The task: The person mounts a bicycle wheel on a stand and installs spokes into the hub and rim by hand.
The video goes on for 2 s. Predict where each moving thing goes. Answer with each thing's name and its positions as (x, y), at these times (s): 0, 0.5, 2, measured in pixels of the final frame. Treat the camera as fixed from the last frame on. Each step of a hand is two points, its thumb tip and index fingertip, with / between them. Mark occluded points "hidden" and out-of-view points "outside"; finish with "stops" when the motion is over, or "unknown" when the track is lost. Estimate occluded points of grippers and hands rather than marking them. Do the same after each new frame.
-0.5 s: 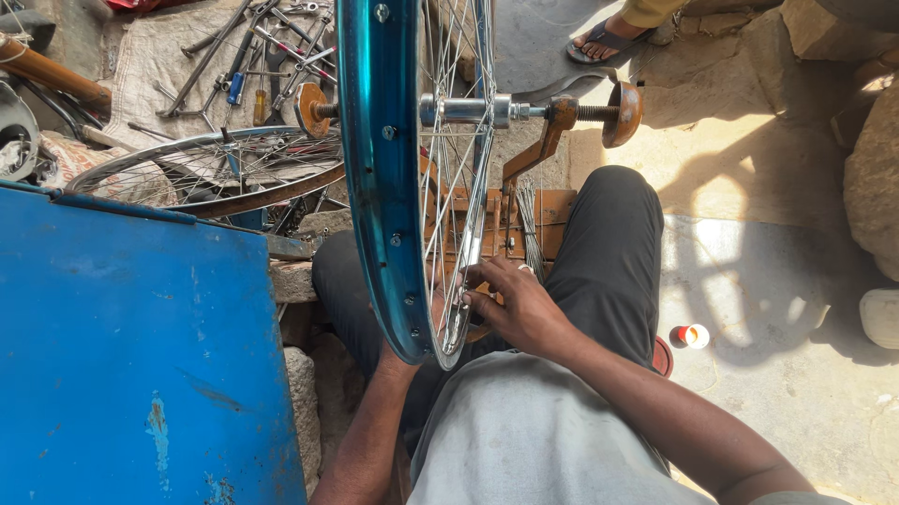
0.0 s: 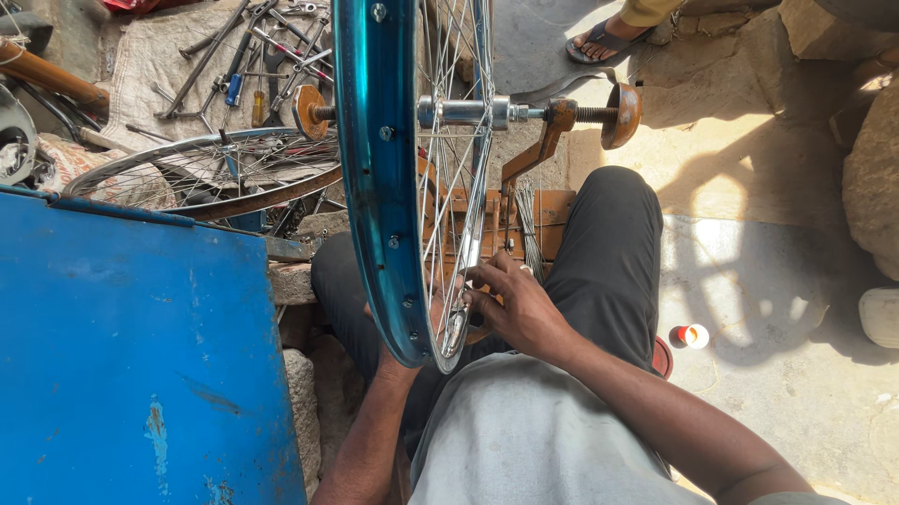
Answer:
bicycle wheel with blue rim: (419, 150) (423, 152) (492, 115)
left hand: (445, 277)/(445, 286) (442, 290)/(443, 296) (426, 256)/(419, 244)
right hand: (465, 299)/(466, 277) (471, 302)/(469, 284) (490, 297)/(484, 289)

